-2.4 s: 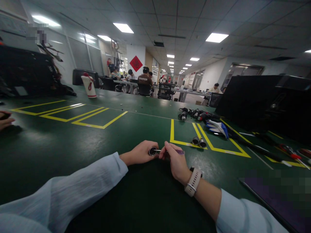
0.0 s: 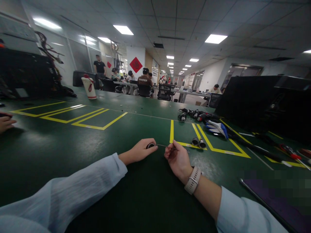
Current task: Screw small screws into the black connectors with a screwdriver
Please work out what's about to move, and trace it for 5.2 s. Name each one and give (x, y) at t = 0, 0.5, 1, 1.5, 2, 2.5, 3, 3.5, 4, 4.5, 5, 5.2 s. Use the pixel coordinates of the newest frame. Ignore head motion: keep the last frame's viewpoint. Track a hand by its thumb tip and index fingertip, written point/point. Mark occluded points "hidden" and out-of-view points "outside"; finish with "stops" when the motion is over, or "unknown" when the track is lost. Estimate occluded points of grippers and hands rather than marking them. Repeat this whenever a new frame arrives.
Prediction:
purple-handled screwdriver: (170, 147) (170, 148) (169, 148) (169, 147) (169, 147) (169, 147) (170, 147) (169, 146) (172, 162) (175, 163) (176, 165) (178, 164)
black connector with metal ring: (151, 146) (129, 131) (127, 131) (124, 131) (124, 131) (135, 147) (151, 169) (155, 169) (148, 169) (147, 164) (149, 160) (150, 160)
left hand: (158, 148)/(156, 149) (133, 130)/(130, 131) (131, 132)/(128, 132) (141, 137)/(141, 131) (147, 141)/(149, 136) (137, 139)/(137, 140) (163, 182)/(161, 183) (170, 199)/(163, 184) (145, 174)/(154, 170) (147, 170)/(156, 161) (152, 166)/(155, 153) (152, 164)/(155, 152)
right hand: (172, 140)/(171, 147) (172, 141)/(170, 147) (171, 140)/(168, 147) (171, 141)/(168, 147) (171, 141)/(169, 146) (171, 140)/(169, 146) (171, 140)/(170, 146) (171, 140)/(170, 146) (162, 151)/(172, 168) (165, 151)/(174, 169) (168, 151)/(172, 170) (169, 152)/(167, 168)

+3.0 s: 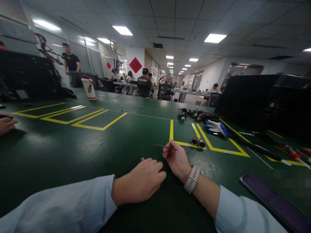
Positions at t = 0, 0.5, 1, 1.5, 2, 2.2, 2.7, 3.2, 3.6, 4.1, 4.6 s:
purple-handled screwdriver: (169, 146) (168, 146) (170, 161) (174, 162) (174, 164) (177, 164) (171, 178) (179, 171) (176, 166) (174, 164) (174, 168)
black connector with metal ring: (150, 168) (153, 168) (147, 168) (145, 164) (147, 160) (148, 160) (147, 163) (146, 164) (146, 163) stops
left hand: (162, 181)/(160, 183) (168, 198)/(161, 183) (144, 174)/(153, 169) (145, 169)/(155, 160) (151, 166)/(154, 153) (151, 164)/(154, 152) (150, 164)/(153, 157) stops
right hand: (170, 140)/(169, 146) (170, 140)/(169, 146) (161, 151)/(171, 167) (164, 151)/(173, 169) (167, 150)/(170, 170) (168, 152)/(166, 168) (157, 165)/(159, 179) (163, 157)/(167, 178) (162, 158)/(172, 174) (160, 157)/(169, 171) (162, 157)/(162, 172)

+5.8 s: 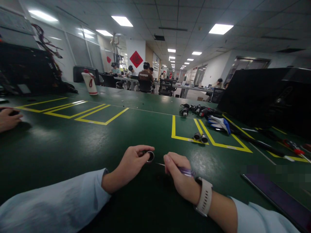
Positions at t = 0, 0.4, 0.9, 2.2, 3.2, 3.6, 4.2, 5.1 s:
purple-handled screwdriver: (179, 170) (178, 159) (179, 162) (173, 170) (173, 172) (172, 171) (179, 160) (172, 161)
black connector with metal ring: (150, 156) (150, 154) (152, 154) (152, 156) (152, 155) (152, 155) (151, 148) (151, 150)
left hand: (152, 154)/(156, 149) (152, 155)/(156, 148) (155, 157)/(155, 147) (152, 157)/(157, 150) (151, 156)/(156, 150) (151, 156)/(156, 150) (153, 153)/(156, 141) (155, 153)/(158, 152)
right hand: (164, 156)/(168, 175) (166, 150)/(174, 166) (166, 152)/(171, 171) (159, 160)/(160, 172) (158, 161)/(159, 173) (159, 159)/(160, 172) (167, 149)/(166, 164) (162, 154)/(155, 157)

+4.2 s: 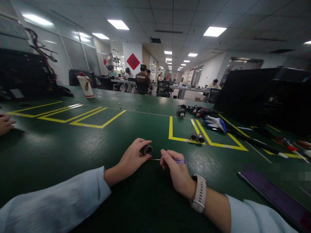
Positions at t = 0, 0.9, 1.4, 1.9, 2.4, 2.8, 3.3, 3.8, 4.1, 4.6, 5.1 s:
purple-handled screwdriver: (174, 161) (167, 163) (168, 157) (169, 157) (169, 161) (168, 157) stops
black connector with metal ring: (147, 150) (148, 153) (148, 155) (149, 158) (149, 157) (147, 157) (147, 156) (149, 157) (147, 155) (147, 156) (146, 153)
left hand: (149, 155)/(152, 143) (152, 155)/(154, 154) (151, 157)/(154, 157) (151, 158)/(154, 158) (149, 158)/(153, 158) (152, 160)/(155, 160) (151, 157)/(154, 157) stops
right hand: (162, 151)/(162, 166) (157, 156)/(151, 159) (163, 151)/(156, 158) (162, 154)/(157, 158) (160, 156)/(155, 162) (164, 152)/(158, 157) (164, 153)/(157, 157) (162, 154)/(156, 159) (163, 153)/(157, 157) stops

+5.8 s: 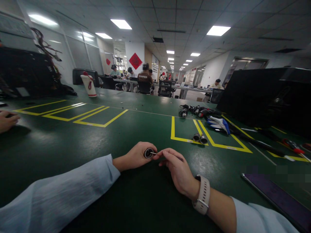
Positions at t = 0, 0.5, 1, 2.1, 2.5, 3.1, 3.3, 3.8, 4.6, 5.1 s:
purple-handled screwdriver: (169, 157) (169, 157) (169, 160) (172, 158) (166, 161) (218, 136) (222, 138) (210, 136) (221, 126) (175, 160)
black connector with metal ring: (149, 153) (148, 150) (147, 149) (147, 147) (155, 156) (213, 136) (215, 141) (216, 141) (219, 142) (219, 142)
black connector with metal ring: (203, 139) (203, 139) (203, 139) (203, 139) (203, 139) (203, 139) (203, 139) (205, 138) (208, 129) (156, 168)
left hand: (156, 158)/(157, 155) (155, 156)/(155, 153) (154, 154)/(154, 152) (156, 154)/(157, 144) (155, 162)/(166, 142) (159, 161)/(165, 144) (159, 162)/(166, 146) (159, 162)/(167, 148) (159, 163)/(168, 150) (160, 174)/(167, 160)
right hand: (164, 151)/(158, 154) (164, 152)/(158, 156) (160, 156)/(154, 156) (161, 158)/(162, 153) (160, 163)/(160, 158) (215, 134)/(218, 132) (217, 138)/(219, 136) (205, 137)/(204, 134) (205, 128)/(211, 124) (161, 166)/(168, 159)

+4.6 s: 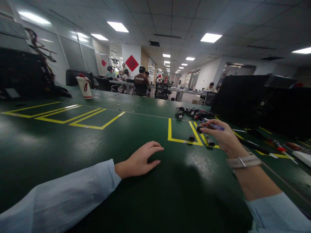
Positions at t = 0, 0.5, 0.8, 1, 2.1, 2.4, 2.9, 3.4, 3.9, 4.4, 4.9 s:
purple-handled screwdriver: (213, 127) (173, 159) (175, 159) (176, 160) (172, 167) (172, 166) (172, 167) (172, 166) (182, 167) (178, 167) (186, 161)
black connector with metal ring: (201, 129) (158, 163) (159, 164) (159, 165) (159, 179) (158, 179) (157, 175) (156, 170) (153, 158) (151, 161) (156, 160)
left hand: (158, 162)/(166, 150) (159, 172)/(166, 159) (159, 172)/(165, 160) (159, 175)/(163, 165) (156, 193)/(157, 178) (156, 191)/(158, 178) (155, 174)/(156, 173) (154, 167)/(155, 166) (149, 162)/(157, 150) (152, 167)/(158, 155) (156, 164)/(159, 152)
right hand: (199, 129)/(205, 125) (161, 164)/(167, 157) (164, 162)/(167, 157) (166, 160)/(168, 158) (164, 166)/(163, 165) (165, 166)/(162, 165) (164, 166)/(163, 165) (165, 166)/(162, 165) (175, 154)/(174, 173) (168, 155)/(169, 173) (183, 148)/(181, 165)

